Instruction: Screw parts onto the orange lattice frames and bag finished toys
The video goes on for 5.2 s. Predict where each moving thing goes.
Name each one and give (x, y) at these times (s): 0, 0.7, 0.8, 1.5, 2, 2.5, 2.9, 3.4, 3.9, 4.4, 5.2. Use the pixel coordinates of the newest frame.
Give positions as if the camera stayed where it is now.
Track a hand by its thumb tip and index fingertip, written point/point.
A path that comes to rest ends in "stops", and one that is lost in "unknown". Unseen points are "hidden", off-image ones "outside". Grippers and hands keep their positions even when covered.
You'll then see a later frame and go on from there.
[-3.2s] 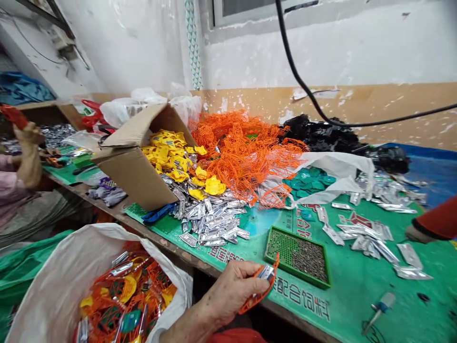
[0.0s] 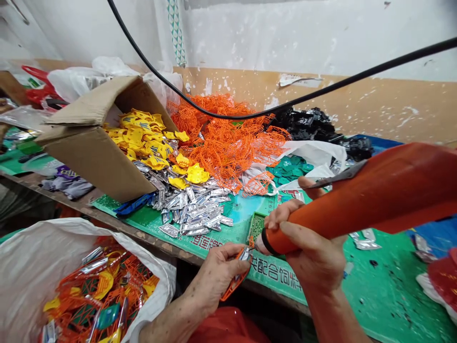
orange electric screwdriver: (364, 200) (362, 206) (363, 206) (360, 216) (386, 200) (335, 200) (328, 200) (328, 203) (385, 197) (352, 218) hidden
orange lattice toy frame with green centre: (238, 272) (237, 274) (237, 274) (241, 278) (229, 260) (234, 265) (232, 249) (231, 246) (239, 249) (245, 248) (244, 248)
left hand: (256, 267)/(259, 261) (258, 267)/(260, 259) (258, 267)/(261, 260) (261, 274)/(263, 263) (247, 256)/(248, 242) (245, 260)/(243, 262) (234, 244)/(233, 250) (230, 241)/(227, 233) (245, 260)/(250, 240) (249, 267)/(259, 249) (251, 266)/(259, 250)
right hand: (282, 220)/(302, 177) (279, 229)/(291, 197) (278, 229)/(288, 213) (271, 236)/(283, 212) (296, 216)/(316, 186) (283, 214)/(285, 218) (280, 215)/(283, 215) (280, 215)/(283, 217) (312, 209)/(321, 208) (300, 228)/(326, 184) (287, 240)/(314, 192)

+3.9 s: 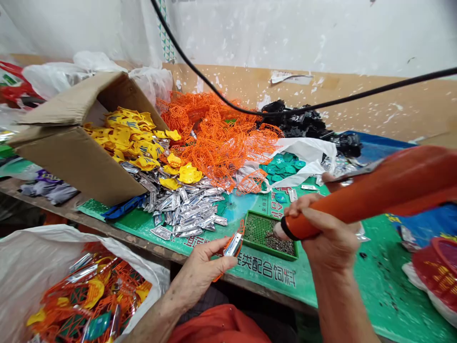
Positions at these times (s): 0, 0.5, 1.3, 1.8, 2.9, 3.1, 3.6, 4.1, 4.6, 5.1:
orange electric screwdriver: (371, 193) hidden hidden hidden hidden hidden (357, 175) (386, 169) stops
orange lattice toy frame with green centre: (232, 250) (238, 248) (237, 248) (239, 249) (237, 253) (239, 248) (203, 241) (198, 232) (203, 233) (213, 239)
silver plastic side part: hidden hidden hidden hidden hidden hidden hidden hidden (221, 229) (230, 239)
left hand: (239, 260)/(244, 239) (243, 267)/(252, 248) (244, 266)/(253, 249) (245, 267)/(255, 252) (251, 266)/(254, 270) (245, 259)/(247, 262) (203, 235)/(208, 232) (191, 239)/(193, 227) (197, 234)/(197, 228) (213, 233)/(217, 229)
right hand: (302, 206)/(311, 205) (290, 227)/(314, 182) (277, 240)/(303, 190) (277, 243)/(302, 191) (264, 250)/(291, 207) (284, 234)/(306, 193) (302, 192)/(345, 177) (223, 221)/(221, 225) (217, 230)/(224, 234) (222, 237)/(228, 222)

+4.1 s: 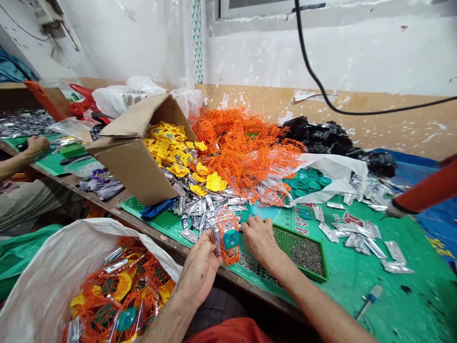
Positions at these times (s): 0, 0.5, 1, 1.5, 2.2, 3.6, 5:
orange lattice toy frame with green centre: (228, 238) (231, 240) (240, 248) (245, 240) (255, 241) (280, 270) (275, 260)
silver plastic side part: hidden (249, 238) (257, 249) (261, 244) (256, 246) (272, 299) (272, 285)
left hand: (222, 244)/(223, 232) (226, 240)/(226, 234) (239, 241)/(244, 238) (232, 240)/(238, 224) (248, 240)/(256, 248) (286, 316)/(284, 297) (258, 279)/(270, 279)
right hand: (246, 231)/(243, 235) (247, 239)/(252, 244) (251, 246)/(253, 232) (256, 252)/(256, 224) (257, 249)/(263, 243) (289, 302)/(284, 300) (288, 289)/(282, 280)

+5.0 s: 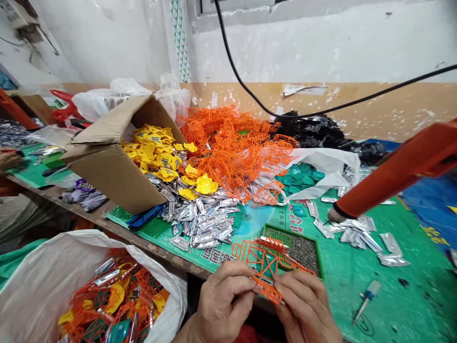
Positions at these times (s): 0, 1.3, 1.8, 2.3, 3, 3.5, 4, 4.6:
orange electric screwdriver: (393, 173) (393, 173) (393, 173) (382, 182) (350, 209) (342, 210) (341, 213) (411, 208)
orange lattice toy frame with green centre: (266, 266) (246, 305) (250, 283) (247, 280) (246, 285) (249, 294) (253, 296) (263, 300)
silver plastic side part: (263, 293) (252, 292) (251, 273) (248, 271) (246, 268) (248, 273) (252, 277) (265, 283)
left hand: (248, 287)/(259, 288) (256, 306)/(251, 315) (252, 284)/(253, 294) (252, 281)/(247, 289) (251, 274)/(253, 278) (251, 279)/(257, 285) (260, 286)/(263, 289) (271, 293)/(267, 303)
right hand: (280, 296)/(273, 287) (253, 290)/(254, 282) unknown

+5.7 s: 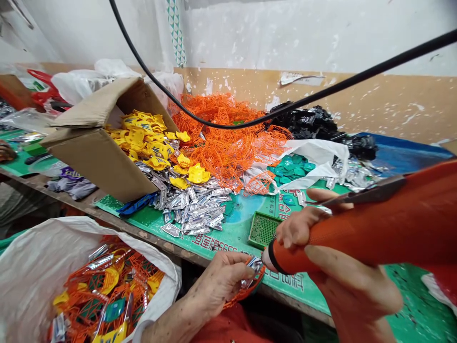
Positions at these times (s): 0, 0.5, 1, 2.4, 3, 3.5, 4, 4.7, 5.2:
orange electric screwdriver: (371, 224) (376, 224) (388, 226) (330, 206) (354, 197) (339, 196) (334, 201) (336, 210) (332, 216)
orange lattice toy frame with green centre: (248, 281) (249, 282) (249, 280) (237, 246) (241, 247) (240, 250) stops
silver plastic side part: (253, 267) (254, 268) (253, 266) (233, 240) (241, 239) (244, 242) (246, 242) (246, 243) (242, 242)
left hand: (259, 273)/(260, 280) (262, 274)/(258, 284) (261, 277)/(262, 284) (239, 243)/(232, 249) (243, 240)/(244, 246) (247, 241)/(247, 250) (248, 242)/(247, 251) (248, 244)/(247, 251) (246, 242)/(242, 250)
right hand: (303, 239)/(316, 197) (297, 243)/(307, 200) (290, 246)/(297, 206) (283, 216)/(289, 214) (309, 206)/(322, 182) (270, 220)/(276, 219) (267, 224)/(271, 231) (266, 226)/(272, 217) (260, 231)/(272, 199)

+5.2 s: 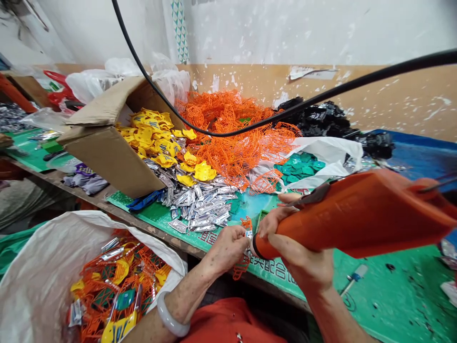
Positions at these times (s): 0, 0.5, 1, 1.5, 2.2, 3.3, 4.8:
orange electric screwdriver: (346, 217) (377, 206) (394, 184) (415, 167) stops
orange lattice toy frame with green centre: (244, 250) (248, 254) (249, 252) (240, 259) (206, 229) (239, 228) outside
silver plastic side part: (248, 240) (247, 244) (244, 242) (235, 242) (200, 218) hidden hidden
yellow plastic toy part: hidden hidden (203, 172) (203, 172) (196, 168) hidden outside
left hand: (252, 241)/(248, 248) (252, 242)/(251, 247) (252, 236)/(248, 242) (241, 234)/(245, 222) (181, 212)/(205, 211) (244, 246)/(241, 210) outside
right hand: (268, 230)/(281, 198) (300, 217)/(318, 179) (332, 187)/(356, 173) unknown

